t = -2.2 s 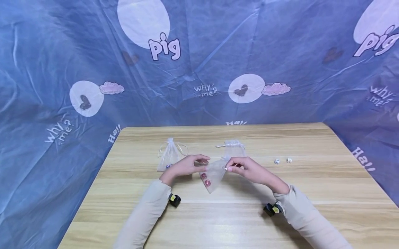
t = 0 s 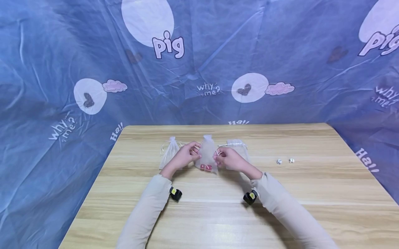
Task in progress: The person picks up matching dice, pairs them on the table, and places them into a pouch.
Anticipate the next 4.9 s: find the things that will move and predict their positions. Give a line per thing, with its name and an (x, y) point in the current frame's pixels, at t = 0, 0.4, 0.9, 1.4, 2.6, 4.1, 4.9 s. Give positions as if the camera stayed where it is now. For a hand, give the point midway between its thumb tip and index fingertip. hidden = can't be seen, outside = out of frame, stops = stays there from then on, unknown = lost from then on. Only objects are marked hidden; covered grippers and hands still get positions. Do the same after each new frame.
white die: (279, 161) (279, 161) (279, 161) (279, 161) (279, 161) (263, 177) (245, 196)
left hand: (205, 153) (203, 153) (202, 155) (213, 150) (248, 161) (247, 166) (247, 166)
right hand: (219, 160) (218, 155) (217, 156) (228, 149) (280, 156) (269, 180) (250, 198)

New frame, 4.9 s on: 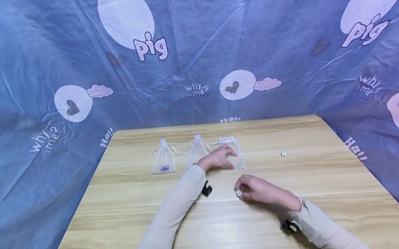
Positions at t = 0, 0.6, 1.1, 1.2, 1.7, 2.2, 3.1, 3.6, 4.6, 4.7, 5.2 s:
white die: (283, 154) (283, 154) (283, 154) (283, 155) (284, 154) (274, 162) (246, 191) stops
left hand: (240, 163) (240, 163) (240, 164) (240, 164) (240, 163) (240, 163) (240, 163) (240, 163) (239, 165) (239, 165) (229, 148)
right hand: (243, 195) (275, 160) (287, 155) (288, 155) (288, 156) (277, 164) (249, 196) (250, 191) (244, 149) stops

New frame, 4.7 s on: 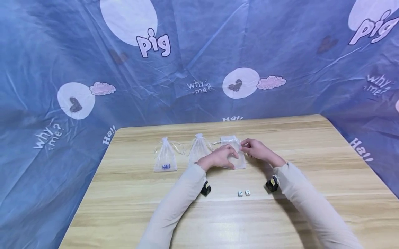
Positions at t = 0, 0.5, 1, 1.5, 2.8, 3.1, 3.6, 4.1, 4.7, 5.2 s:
sheer white drawstring pouch: (234, 153) (236, 155) (239, 158) (239, 159) (236, 157) (236, 159) (236, 160) (233, 159) stops
left hand: (241, 165) (231, 148) (231, 147) (232, 152) (235, 158) (234, 161) (241, 159) (239, 160) stops
right hand: (245, 148) (248, 149) (252, 151) (252, 153) (247, 154) (245, 156) (244, 155) (245, 154) (254, 183) (253, 196)

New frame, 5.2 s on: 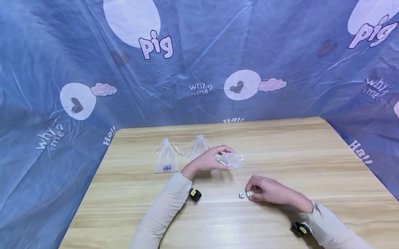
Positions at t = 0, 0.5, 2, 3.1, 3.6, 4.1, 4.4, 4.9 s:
sheer white drawstring pouch: (231, 161) (232, 161) (224, 161) stops
white die: (241, 195) (241, 195) (241, 195) (243, 194) (239, 161) (229, 154) hidden hidden
white die: (249, 194) (247, 170) (212, 169) stops
right hand: (253, 197) (251, 174) (243, 164) (247, 197) (242, 163) (232, 156) (232, 154) (240, 155)

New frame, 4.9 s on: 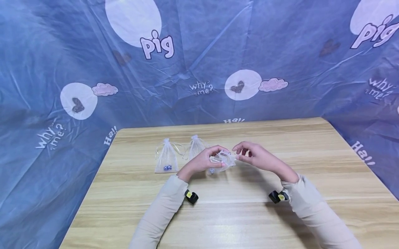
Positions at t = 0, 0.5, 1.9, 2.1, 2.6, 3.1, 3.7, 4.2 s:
sheer white drawstring pouch: (223, 162) (222, 161) (225, 162) (225, 162) (226, 160) (226, 158) (232, 152) (232, 151)
left hand: (231, 160) (228, 159) (212, 153) (210, 153) (215, 157) (220, 158) (230, 150) (230, 150)
right hand: (240, 156) (237, 157) (262, 154) (267, 154) (247, 160) (239, 163) (245, 156) (244, 151)

